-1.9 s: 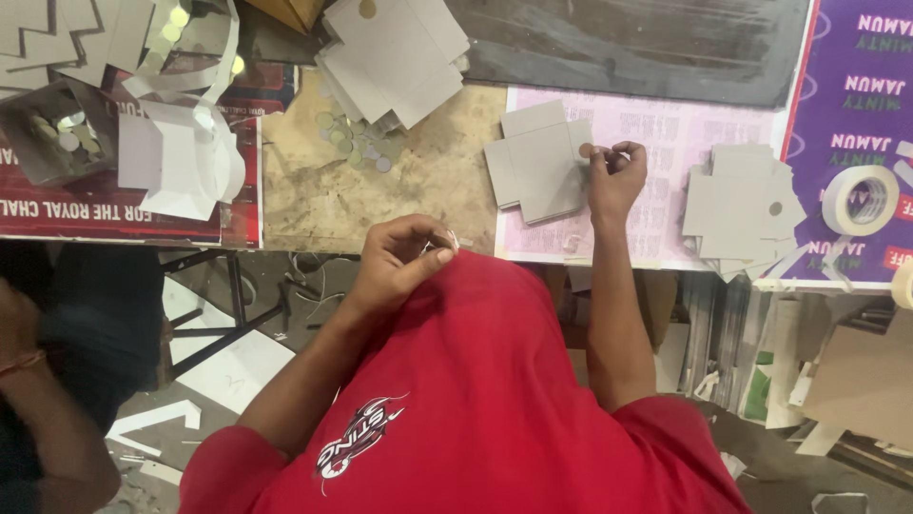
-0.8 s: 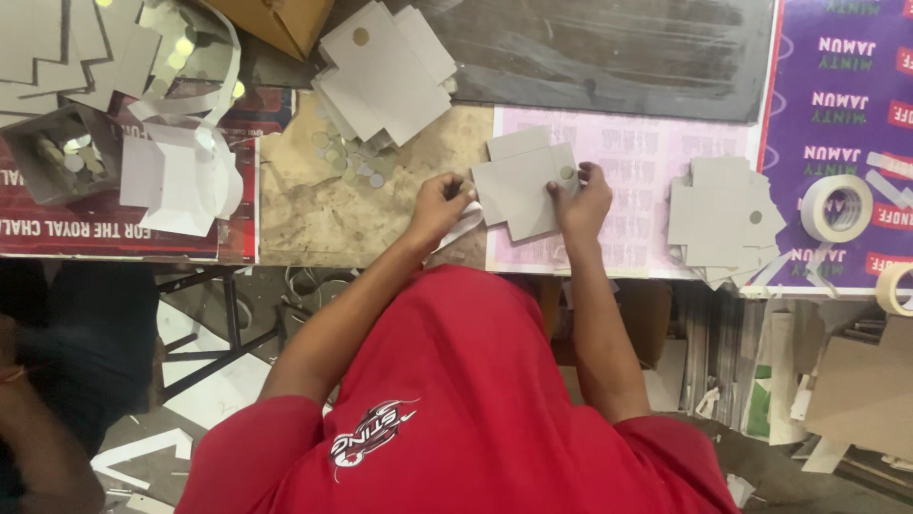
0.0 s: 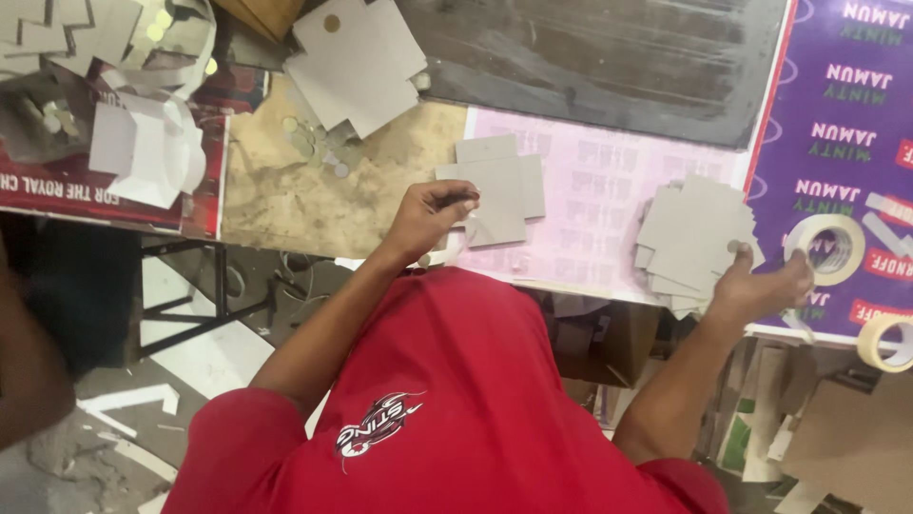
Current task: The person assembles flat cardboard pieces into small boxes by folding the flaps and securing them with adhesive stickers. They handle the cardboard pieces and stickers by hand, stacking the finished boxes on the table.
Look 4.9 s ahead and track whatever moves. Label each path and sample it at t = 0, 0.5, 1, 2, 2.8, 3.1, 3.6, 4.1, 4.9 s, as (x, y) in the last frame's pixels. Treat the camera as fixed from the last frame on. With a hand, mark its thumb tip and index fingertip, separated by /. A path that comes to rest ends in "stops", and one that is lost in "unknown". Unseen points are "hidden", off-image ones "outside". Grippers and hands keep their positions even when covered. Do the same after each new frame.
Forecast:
white backing strip of round stickers: (449, 248) (485, 261) (458, 244) (451, 255) (455, 254) (453, 258) (451, 257) (426, 250) (432, 254)
small round sticker disc: hidden (509, 223) (466, 225) (421, 156) (443, 175) (445, 193) (461, 169) (471, 155) (469, 143)
left hand: (468, 206)/(475, 193) (503, 229)/(503, 162) (464, 223)/(476, 210) (463, 184)/(469, 177) (470, 193)/(473, 197) (467, 209)/(464, 209) (473, 251)/(448, 231) (441, 202)/(411, 206) (452, 215)/(425, 219)
right hand: (753, 243)/(801, 244) (508, 221)/(524, 194) (501, 229)/(525, 202) (478, 183)/(482, 170) (485, 188)/(488, 174) (478, 205)/(481, 197) (480, 218)/(477, 239) (487, 148)/(493, 147) (481, 139)/(489, 128)

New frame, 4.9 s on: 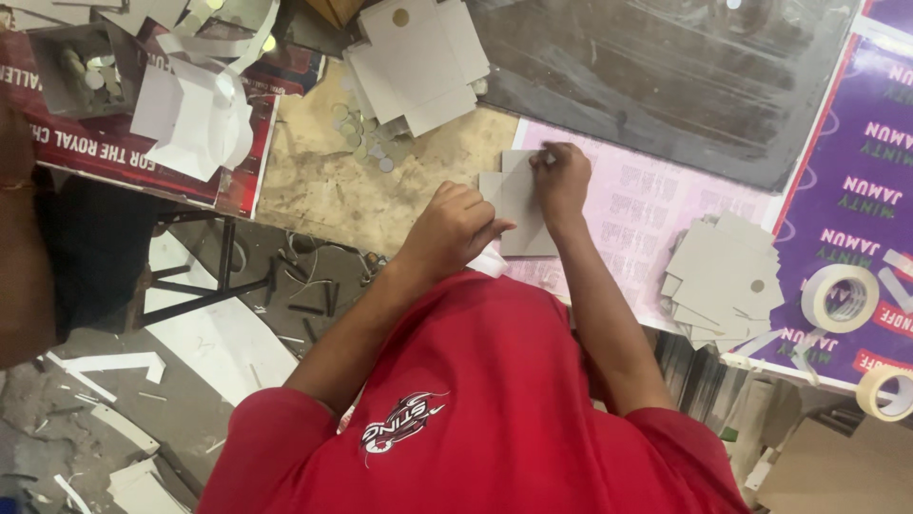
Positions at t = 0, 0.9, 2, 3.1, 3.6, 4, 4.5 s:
flat grey cardboard box blank: (524, 203) (540, 225) (736, 314) stops
white backing strip of round stickers: (485, 263) (497, 265) (526, 283) (488, 270) (493, 263) (485, 261) (508, 268)
small round sticker disc: (539, 160) hidden (779, 307) stops
small round sticker disc: hidden hidden hidden hidden (467, 249) (531, 202) (520, 239)
left hand: (510, 228)/(483, 228) (502, 216)/(481, 193) (524, 262)/(526, 263) (475, 238)/(477, 184) (487, 239)/(489, 228) (479, 221)/(472, 198) (519, 218)/(522, 214)
right hand: (532, 153)/(542, 142) (557, 188)/(576, 183) (522, 213)/(506, 238) (482, 230)/(487, 200) (507, 207)/(527, 187) (551, 189)/(569, 162) (524, 213)/(590, 178)

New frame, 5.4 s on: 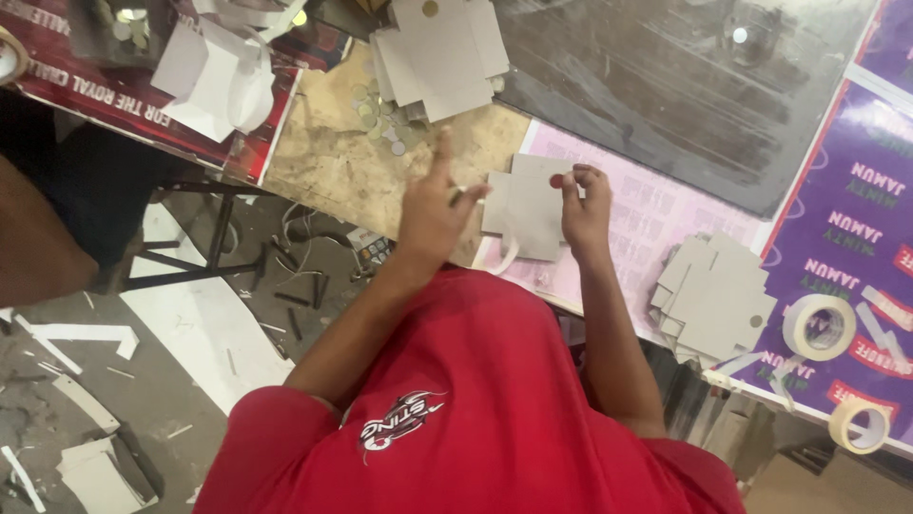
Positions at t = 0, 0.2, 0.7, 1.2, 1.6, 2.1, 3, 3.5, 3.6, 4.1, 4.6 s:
flat grey cardboard box blank: (535, 206) (535, 206) (535, 206) (533, 214) (531, 230) (658, 271) (704, 291) stops
white backing strip of round stickers: (504, 254) (490, 246) (472, 216) (488, 251) (471, 216) (489, 218) (512, 200) (522, 206) (521, 208) (492, 206) (507, 209)
small round sticker disc: (556, 180) (545, 174) (545, 169) hidden hidden hidden (737, 284) stops
small round sticker disc: hidden hidden hidden hidden hidden hidden hidden (531, 223) (531, 225) (536, 216) (541, 207)
left hand: (491, 189)/(447, 131) (455, 181)/(412, 131) (450, 188)/(420, 153) (444, 195)/(434, 179) (415, 174)/(403, 160) (457, 197)/(467, 159) (518, 223)/(528, 153) (523, 233)/(549, 172) (519, 234)/(546, 179) (490, 245)/(503, 222) (534, 214)/(533, 208)
right hand: (562, 174)/(558, 177) (543, 166)/(548, 166) (541, 159)/(546, 157) (529, 201)/(552, 163) (540, 213)/(566, 187) (707, 251)/(716, 244) (532, 203)/(575, 170) (538, 215)/(547, 189) (533, 221)/(555, 192) (557, 227)/(575, 207) (550, 212)/(569, 186)

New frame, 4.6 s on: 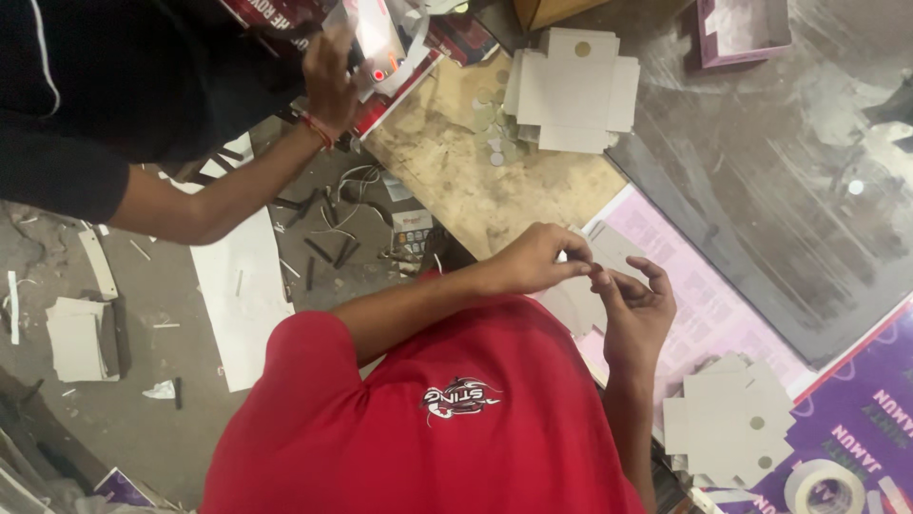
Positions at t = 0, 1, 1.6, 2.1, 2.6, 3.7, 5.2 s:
white backing strip of round stickers: (562, 257) (440, 235) (440, 230) (444, 227) (455, 248) (464, 270) (491, 271)
small round sticker disc: (595, 268) (575, 238) (588, 245) (582, 244) (591, 256) (614, 272) (627, 269)
left hand: (586, 272)/(587, 266) (566, 244)/(566, 243) (565, 247)/(566, 245) (567, 248)/(571, 244) (583, 259)/(580, 256) (606, 275)/(602, 274) (619, 277)/(615, 271)
right hand: (601, 277)/(629, 261) (582, 243)/(591, 238) (594, 260)/(596, 258) (609, 259)/(605, 253) (597, 261)/(592, 259) (619, 275)/(615, 275) (632, 275)/(633, 264)

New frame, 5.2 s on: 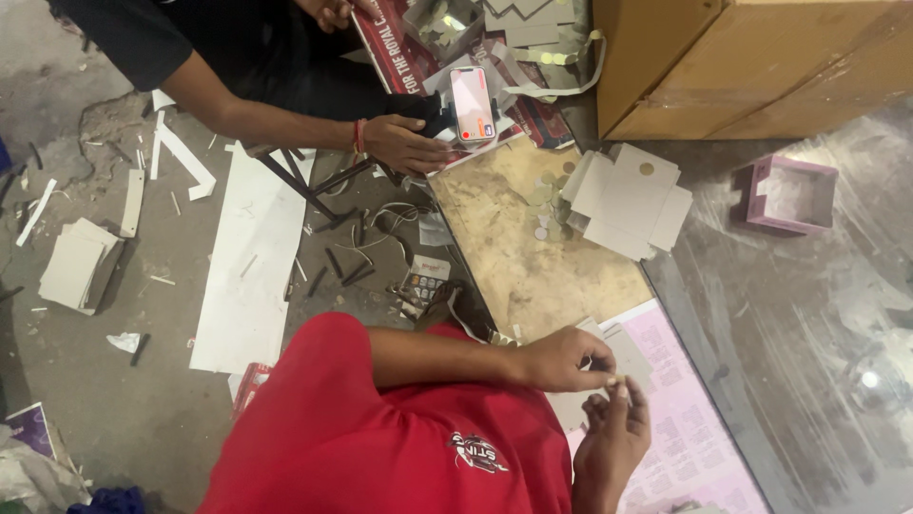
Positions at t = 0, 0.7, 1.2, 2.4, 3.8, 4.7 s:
white backing strip of round stickers: (485, 334) (502, 336) (504, 339) (507, 338) (591, 325) (460, 298)
small round sticker disc: (618, 380) (618, 386) (623, 385) (623, 382) (645, 402) (631, 410)
left hand: (609, 385)/(606, 377) (608, 391)/(607, 383) (613, 386)/(612, 380) (612, 385)/(607, 377) (599, 337)/(602, 320) (576, 332)/(588, 311)
right hand: (621, 388)/(625, 378) (627, 393)/(618, 384) (631, 395)/(628, 385) (624, 388)/(623, 385) (644, 406)/(659, 404) (631, 415)/(657, 418)

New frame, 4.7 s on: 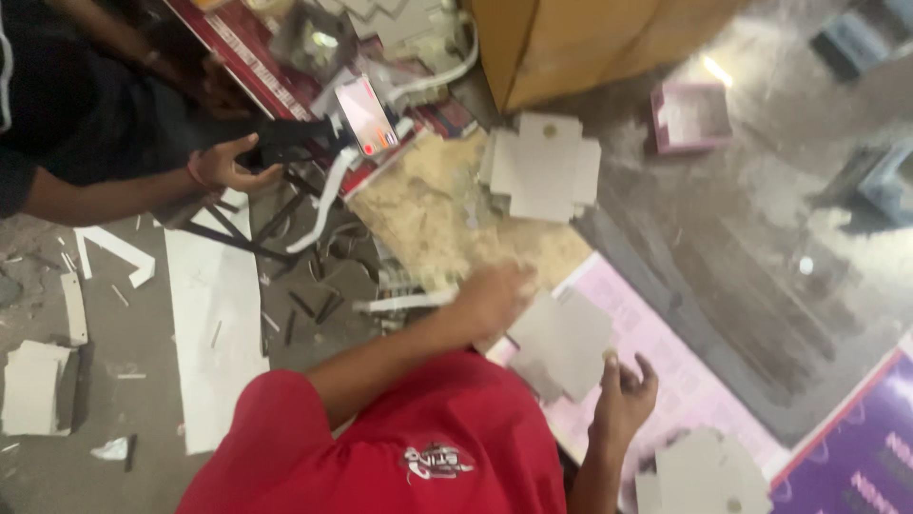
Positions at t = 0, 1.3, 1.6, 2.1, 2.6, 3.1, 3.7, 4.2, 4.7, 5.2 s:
flat grey cardboard box blank: (562, 343) (562, 343) (562, 343) (562, 343) (562, 343) (566, 365) (565, 366) stops
white backing strip of round stickers: (411, 301) (454, 299) (455, 304) (455, 305) (455, 306) (437, 320) stops
small round sticker disc: (609, 356) (622, 340) (616, 346) (607, 354) (605, 355) (604, 371) (584, 339) stops
left hand: (532, 299)/(538, 275) (556, 299)/(550, 284) (553, 316)/(552, 294) (552, 313)/(554, 290) (557, 313)/(556, 291) (542, 327)/(542, 299) (545, 334)/(545, 305) (544, 334)/(545, 305) (537, 357)/(547, 299) (505, 379)/(547, 314)
right hand: (610, 360)/(636, 355) (624, 342)/(645, 332) (615, 351)/(637, 343) (608, 357)/(631, 350) (604, 355)/(629, 347) (605, 372)/(629, 364) (584, 333)/(613, 336) (586, 329)/(609, 339) (588, 342)/(624, 339) (581, 356)/(615, 354)

